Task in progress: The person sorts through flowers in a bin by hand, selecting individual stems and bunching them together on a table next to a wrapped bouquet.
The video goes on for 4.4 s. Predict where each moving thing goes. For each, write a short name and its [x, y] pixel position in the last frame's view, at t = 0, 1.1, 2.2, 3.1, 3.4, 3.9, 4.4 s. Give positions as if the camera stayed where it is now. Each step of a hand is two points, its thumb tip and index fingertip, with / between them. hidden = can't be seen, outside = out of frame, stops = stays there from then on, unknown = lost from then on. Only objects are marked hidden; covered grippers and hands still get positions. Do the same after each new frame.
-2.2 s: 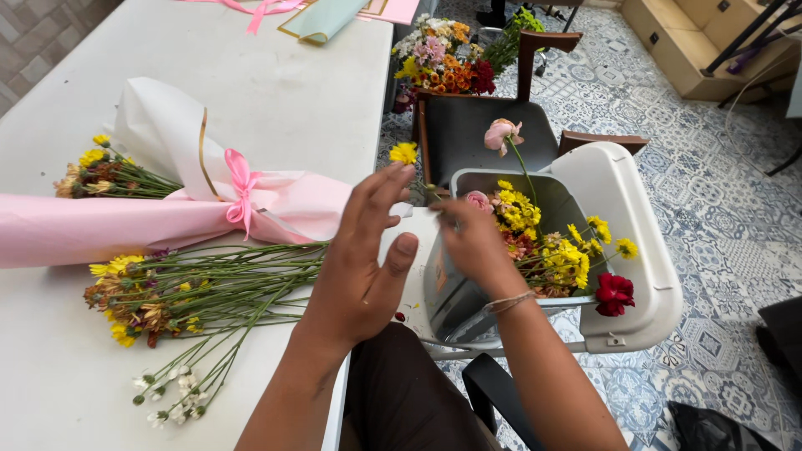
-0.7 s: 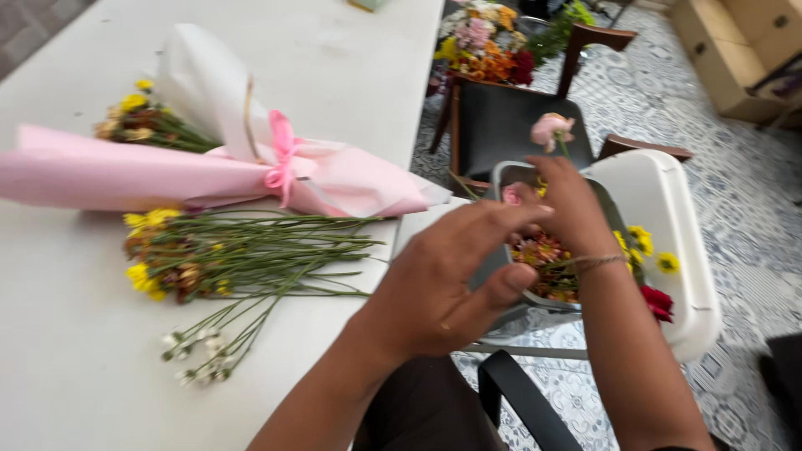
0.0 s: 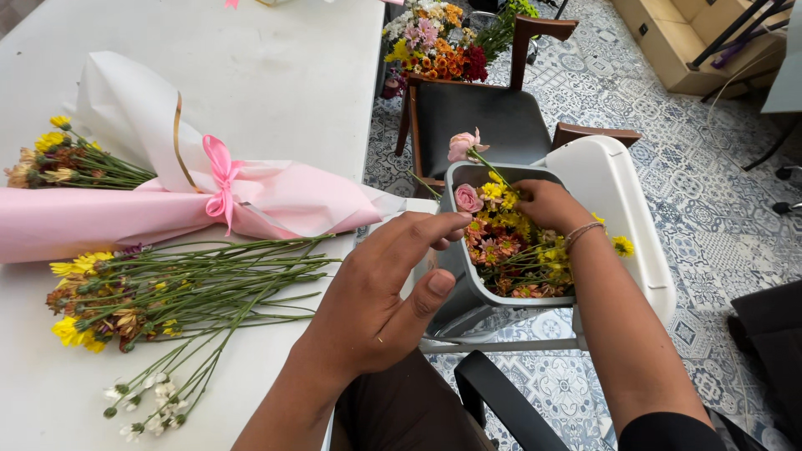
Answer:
pale pink rose: [466, 147] [371, 142] [85, 276] [104, 277] stops
yellow and purple flower sprigs: hidden hidden hidden [491, 192] [489, 198] [520, 178] [552, 160]
yellow chrysanthemum spray: hidden hidden hidden hidden hidden [510, 165] [523, 147]
peach chrysanthemum stem: hidden hidden hidden hidden hidden [495, 174] [498, 141]
left hand: [445, 274]/[467, 216] [524, 364]/[539, 307] [535, 383]/[564, 321] [436, 282]/[474, 256] [447, 285]/[484, 258] [455, 275]/[481, 255] [474, 273]/[459, 214]
right hand: [514, 207]/[513, 189] [450, 192]/[437, 187] [233, 262]/[207, 254] [476, 212]/[508, 190] [484, 223]/[503, 195] [529, 186]/[538, 174] [565, 163]/[565, 150]

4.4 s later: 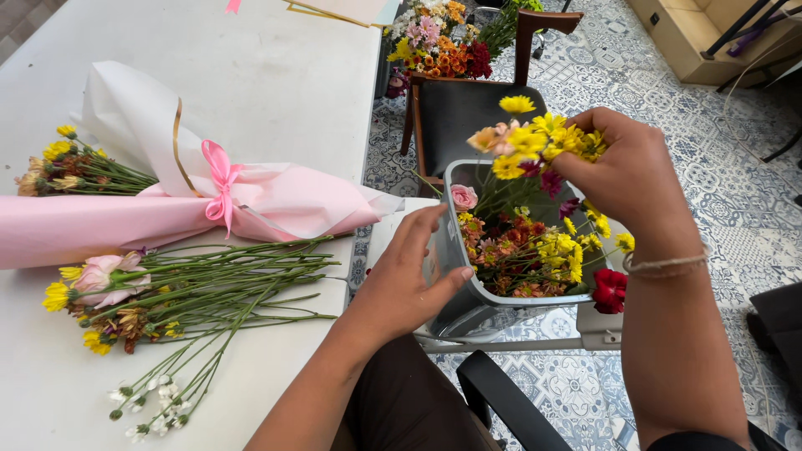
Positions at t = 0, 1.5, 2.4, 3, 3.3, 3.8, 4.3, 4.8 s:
yellow and purple flower sprigs: [546, 157] [444, 97] [353, 146] [479, 118] [499, 120] [472, 154] [375, 130] [94, 270]
yellow chrysanthemum spray: [516, 144] [336, 173] [302, 171] [337, 158] [266, 145] [106, 141] [139, 132] [249, 127]
peach chrysanthemum stem: [491, 138] [345, 160] [323, 152] [361, 149] [293, 138] [149, 129] [194, 123] [286, 152]
left hand: [466, 271]/[452, 213] [434, 230]/[419, 193] [378, 196]/[383, 197] [421, 223]/[402, 207] [346, 176]/[358, 191] [245, 159]/[260, 173] [288, 188]/[302, 189] [340, 253]/[360, 262]
right hand: [559, 159]/[559, 146] [478, 225]/[471, 200] [433, 243]/[421, 220] [468, 222]/[452, 215] [496, 190]/[480, 185] [453, 218]/[444, 218] [415, 190]/[411, 177] [242, 269]/[199, 241]

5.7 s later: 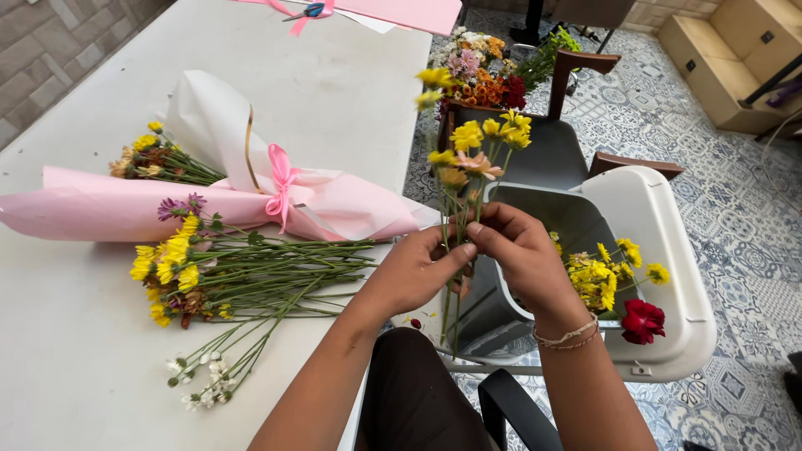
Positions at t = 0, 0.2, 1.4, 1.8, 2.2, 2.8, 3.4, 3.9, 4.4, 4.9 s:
yellow chrysanthemum spray: [466, 169] [475, 166] [476, 195] [507, 183] [531, 179] [188, 228] [208, 365] stops
peach chrysanthemum stem: [469, 178] [480, 184] [345, 140] [342, 133] [332, 122] [381, 167] [385, 149] [419, 167] [444, 194] [436, 200]
left hand: [476, 253]/[475, 262] [481, 250]/[487, 245] [378, 187]/[385, 178] [378, 189]/[385, 179] [381, 191]/[388, 178] [442, 249]/[459, 227] [437, 237]/[451, 218] [449, 221]/[448, 211] [433, 214]/[409, 175] [438, 217]/[421, 181]
right hand: [467, 227]/[460, 219] [487, 221]/[473, 218] [513, 200]/[500, 187] [494, 226]/[483, 214] [506, 211]/[492, 207] [285, 251]/[270, 215] [299, 255]/[288, 214] [447, 246]/[445, 200] [484, 227]/[477, 217] [485, 235]/[476, 223]

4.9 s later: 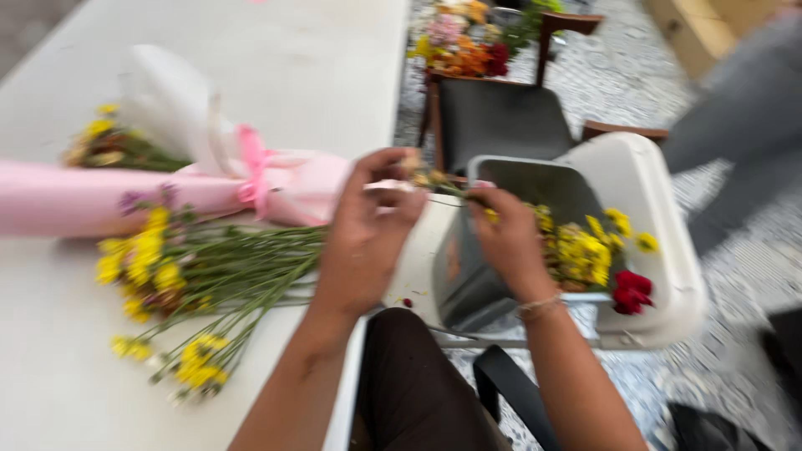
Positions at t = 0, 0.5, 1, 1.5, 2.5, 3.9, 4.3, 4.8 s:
peach chrysanthemum stem: [424, 175] [203, 203] [139, 267] hidden hidden hidden hidden hidden
bunch of mixed cut flowers: [213, 273] [213, 273] [207, 286] [205, 286] [37, 384] [64, 387] [62, 376] [73, 382]
left hand: [427, 193]/[407, 155] [518, 325]/[535, 276] [371, 327]/[373, 326] [255, 317]/[250, 326] [44, 419]/[82, 407] [131, 416]/[143, 390] [136, 373]/[157, 358] [156, 379]/[172, 370]
right hand: [476, 210]/[466, 198] [293, 219]/[283, 206] [257, 296]/[234, 221] [268, 325]/[232, 239] [91, 450]/[79, 346] [129, 371]/[137, 354] [139, 384]/[129, 382] [145, 363]/[127, 332]

